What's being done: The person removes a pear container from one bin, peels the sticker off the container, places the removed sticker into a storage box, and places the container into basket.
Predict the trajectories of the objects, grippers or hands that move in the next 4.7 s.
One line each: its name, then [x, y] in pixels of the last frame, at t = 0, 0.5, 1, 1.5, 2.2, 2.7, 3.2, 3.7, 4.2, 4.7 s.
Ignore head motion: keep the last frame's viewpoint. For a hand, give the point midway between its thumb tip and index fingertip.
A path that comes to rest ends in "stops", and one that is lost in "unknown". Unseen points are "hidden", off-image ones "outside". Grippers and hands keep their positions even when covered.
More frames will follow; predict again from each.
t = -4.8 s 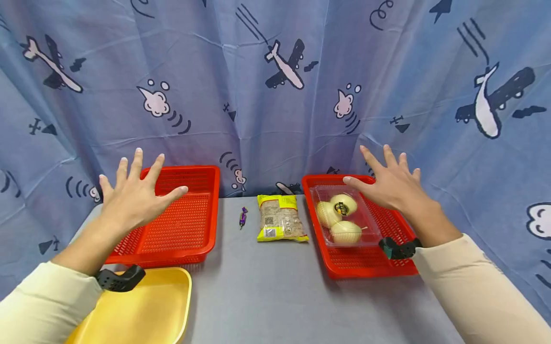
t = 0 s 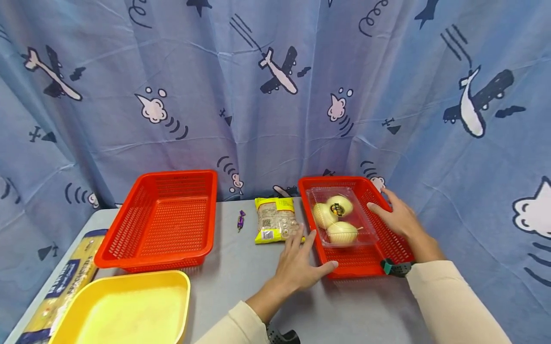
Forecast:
left hand: [333, 244] [341, 248] [344, 251] stops
right hand: [385, 195] [382, 196] [382, 197] [379, 199] [366, 212] [364, 220] [363, 219] [366, 215] [372, 215] [380, 215]

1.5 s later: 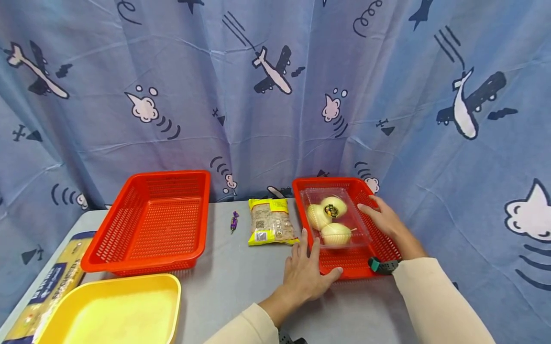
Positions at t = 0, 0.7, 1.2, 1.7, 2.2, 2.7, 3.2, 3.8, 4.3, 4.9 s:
clear plastic container of pears: [335, 218] [335, 218] [335, 218] [335, 218] [336, 217] [336, 219] [344, 220] [351, 214] [356, 209] [359, 207]
round black and yellow sticker: [331, 211] [331, 211] [331, 211] [330, 211] [331, 212] [332, 213] [340, 212] [347, 204] [352, 198] [356, 195]
left hand: [338, 251] [339, 252] [339, 252] [339, 253] [340, 253] [339, 253] [340, 253] [340, 254] [340, 254] [340, 235]
right hand: [373, 200] [360, 213] [359, 221] [357, 220] [360, 216] [366, 216] [374, 216] [379, 211] [382, 208] [387, 204]

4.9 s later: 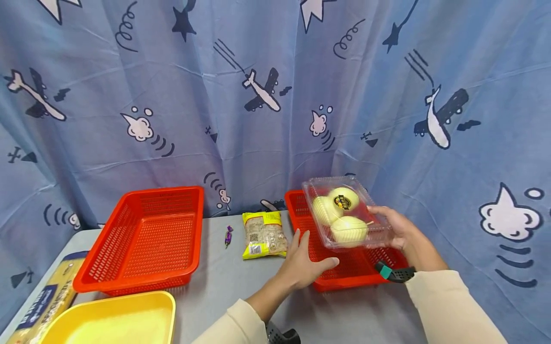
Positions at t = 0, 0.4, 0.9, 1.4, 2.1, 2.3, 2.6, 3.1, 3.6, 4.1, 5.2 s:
clear plastic container of pears: [345, 213] [344, 212] [338, 213] [326, 213] [307, 220] [302, 220] [292, 224] [277, 230] [261, 239] [254, 248] [249, 271]
round black and yellow sticker: [342, 202] [341, 200] [334, 200] [322, 200] [302, 205] [298, 207] [289, 210] [272, 217] [258, 226] [252, 236] [247, 259]
left hand: [330, 241] [323, 221] [320, 213] [314, 213] [295, 219] [289, 221] [279, 225] [261, 233] [245, 242] [239, 252] [233, 276]
right hand: [374, 211] [375, 207] [370, 208] [359, 209] [343, 217] [338, 219] [331, 222] [315, 228] [299, 237] [292, 248] [285, 270]

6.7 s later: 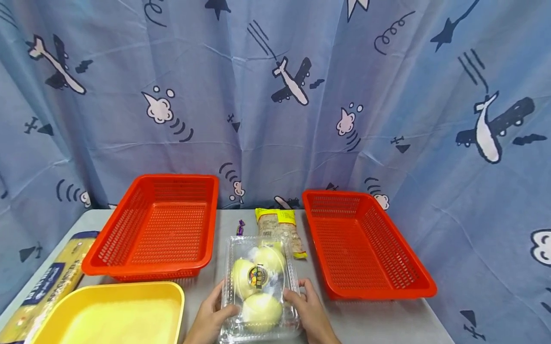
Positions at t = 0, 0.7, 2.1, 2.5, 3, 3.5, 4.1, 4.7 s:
right hand: [297, 287] [299, 287] [293, 254] [278, 253] [267, 256] [263, 261] stops

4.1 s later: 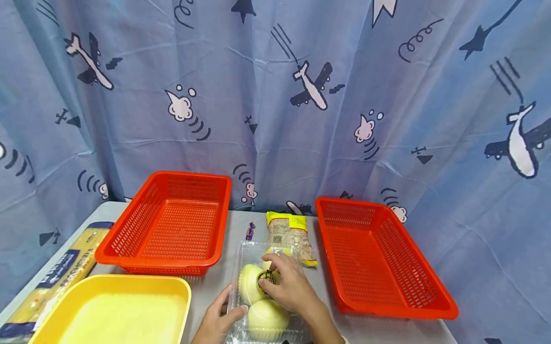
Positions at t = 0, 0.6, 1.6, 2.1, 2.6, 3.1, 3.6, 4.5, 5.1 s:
round black and yellow sticker: [265, 280] [265, 279] [265, 282] [265, 280] [265, 276] [265, 266] stops
left hand: [249, 292] [249, 292] [248, 291] [248, 293] [248, 293] [247, 293] [247, 293] [243, 291] [227, 281]
right hand: [271, 268] [272, 267] [274, 273] [278, 270] [280, 270] [282, 263] stops

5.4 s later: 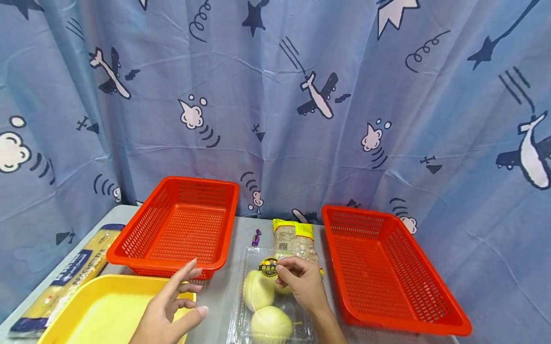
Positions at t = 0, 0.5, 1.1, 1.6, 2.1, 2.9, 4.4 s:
left hand: [214, 278] [175, 278] [133, 284] [107, 289] [97, 297] unknown

